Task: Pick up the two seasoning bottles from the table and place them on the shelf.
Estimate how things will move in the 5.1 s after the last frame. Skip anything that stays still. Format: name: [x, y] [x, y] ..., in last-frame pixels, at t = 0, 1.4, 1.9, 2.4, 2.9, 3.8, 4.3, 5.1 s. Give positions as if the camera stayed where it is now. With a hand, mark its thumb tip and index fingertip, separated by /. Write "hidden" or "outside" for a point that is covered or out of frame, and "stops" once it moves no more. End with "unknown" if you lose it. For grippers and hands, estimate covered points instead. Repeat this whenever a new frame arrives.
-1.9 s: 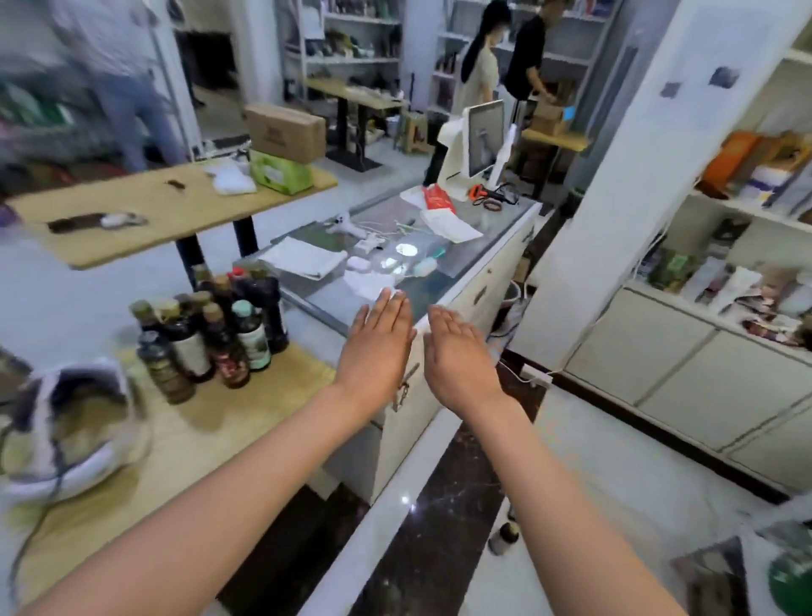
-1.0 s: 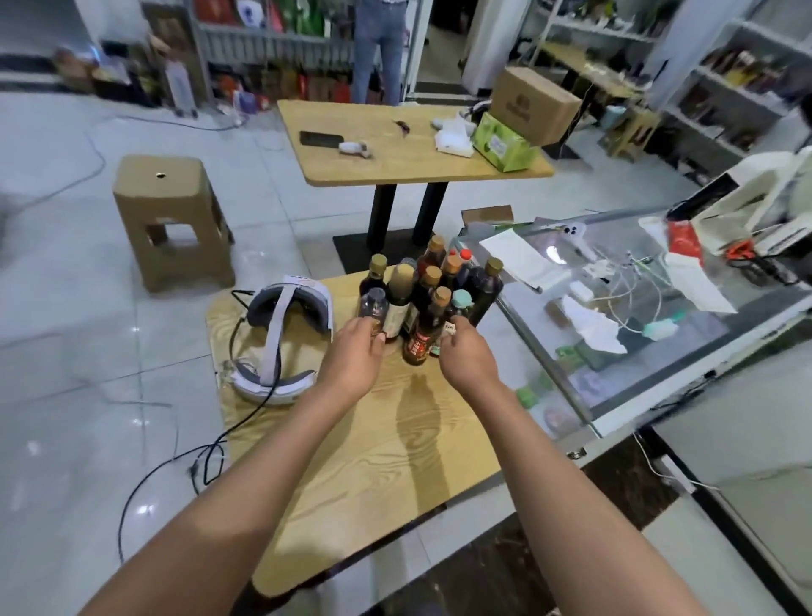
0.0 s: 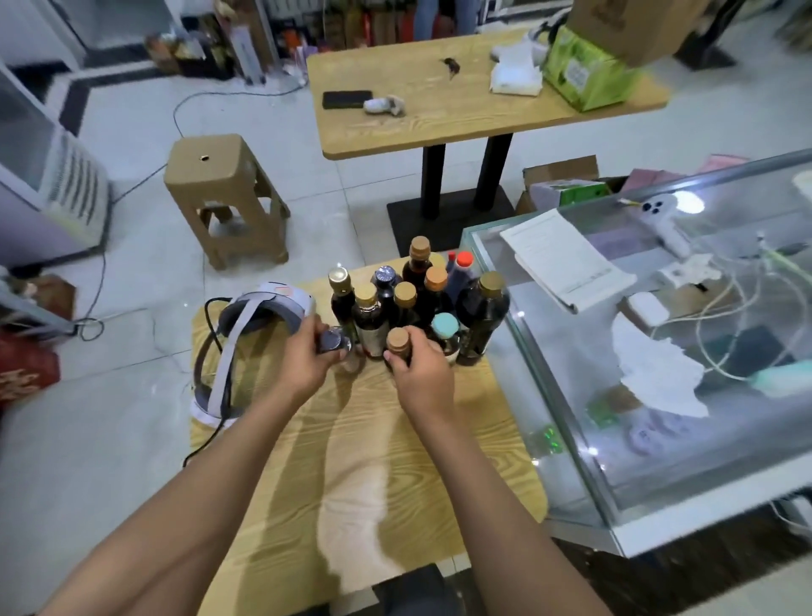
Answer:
dark seasoning bottle with gray cap: [340, 348] outside hidden hidden hidden hidden hidden hidden
left hand: [345, 355]/[327, 336] outside unknown

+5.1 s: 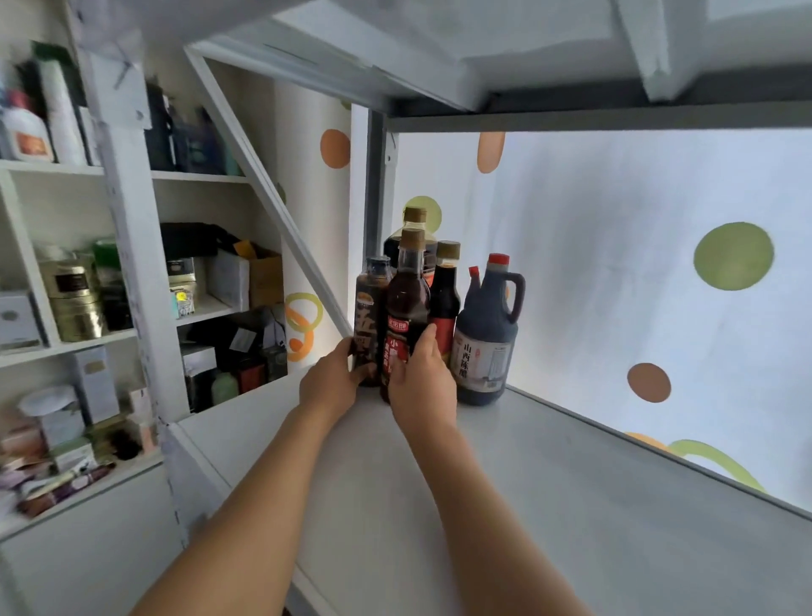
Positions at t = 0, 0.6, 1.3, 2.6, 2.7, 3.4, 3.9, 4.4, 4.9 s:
dark seasoning bottle with gray cap: [370, 320] [367, 316] [373, 300] stops
amber sesame oil bottle with red label: [403, 318] [397, 312] [414, 291] stops
left hand: [373, 361]/[363, 343] [370, 356]/[358, 335] [346, 422]/[335, 424] unknown
right hand: [398, 355]/[434, 321] [403, 378]/[415, 372] [387, 414]/[391, 417] unknown

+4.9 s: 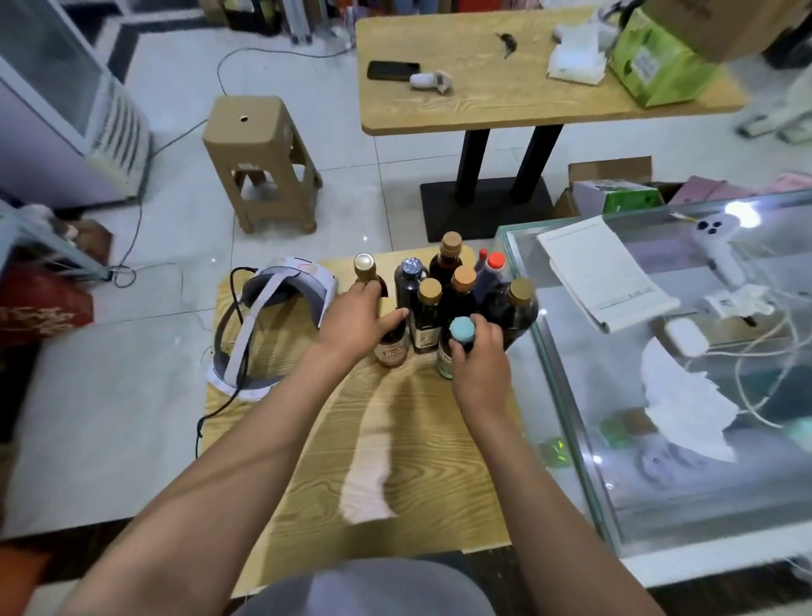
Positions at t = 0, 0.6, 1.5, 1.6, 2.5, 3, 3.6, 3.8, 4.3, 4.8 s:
soy sauce bottle with red and white label: [390, 334] [395, 355] outside outside hidden hidden hidden hidden hidden hidden
sauce bottle with teal cap and label: [455, 348] [453, 372] outside outside hidden hidden hidden hidden hidden hidden
left hand: [404, 306]/[380, 295] [397, 355]/[397, 335] outside unknown
right hand: [455, 340]/[471, 316] [454, 361]/[473, 350] outside unknown

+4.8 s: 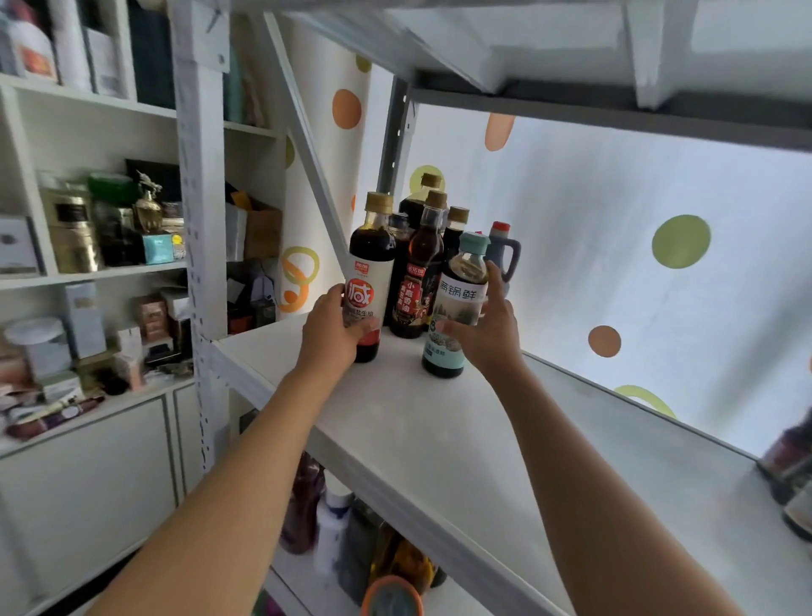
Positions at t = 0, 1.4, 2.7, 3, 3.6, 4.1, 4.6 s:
soy sauce bottle with red and white label: [367, 279] [368, 257] [392, 305] stops
sauce bottle with teal cap and label: [455, 307] [445, 287] [453, 290] stops
left hand: [378, 316]/[352, 288] [376, 308]/[341, 273] outside unknown
right hand: [437, 326]/[479, 260] [427, 314]/[455, 313] outside unknown

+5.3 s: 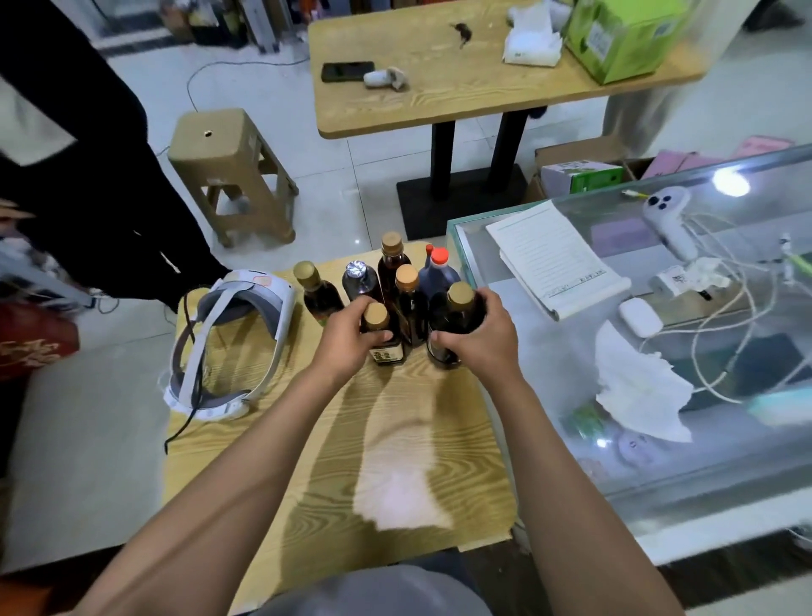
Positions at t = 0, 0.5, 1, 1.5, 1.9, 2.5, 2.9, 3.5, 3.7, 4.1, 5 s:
square soy sauce bottle with cream label: [382, 335] [401, 380] [520, 612] hidden hidden hidden hidden hidden hidden hidden hidden
large dark vinegar bottle with gold cap: [454, 325] [487, 391] outside hidden hidden hidden hidden hidden hidden hidden hidden
left hand: [390, 338]/[382, 316] [399, 403]/[396, 363] outside unknown
right hand: [429, 334]/[465, 295] [473, 399]/[544, 350] outside unknown

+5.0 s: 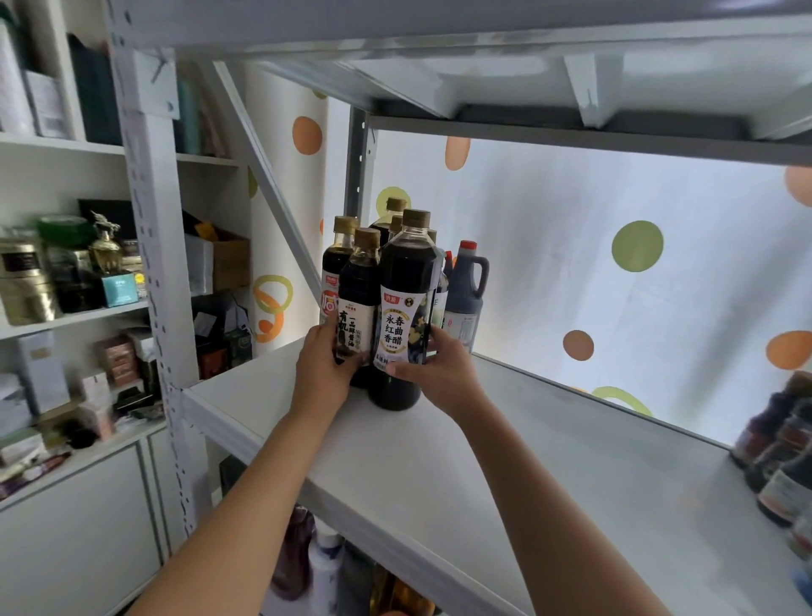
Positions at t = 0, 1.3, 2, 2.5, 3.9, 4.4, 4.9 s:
left hand: [366, 354]/[345, 313] [348, 421]/[344, 404] outside unknown
right hand: [387, 370]/[403, 335] [407, 432]/[425, 419] outside unknown

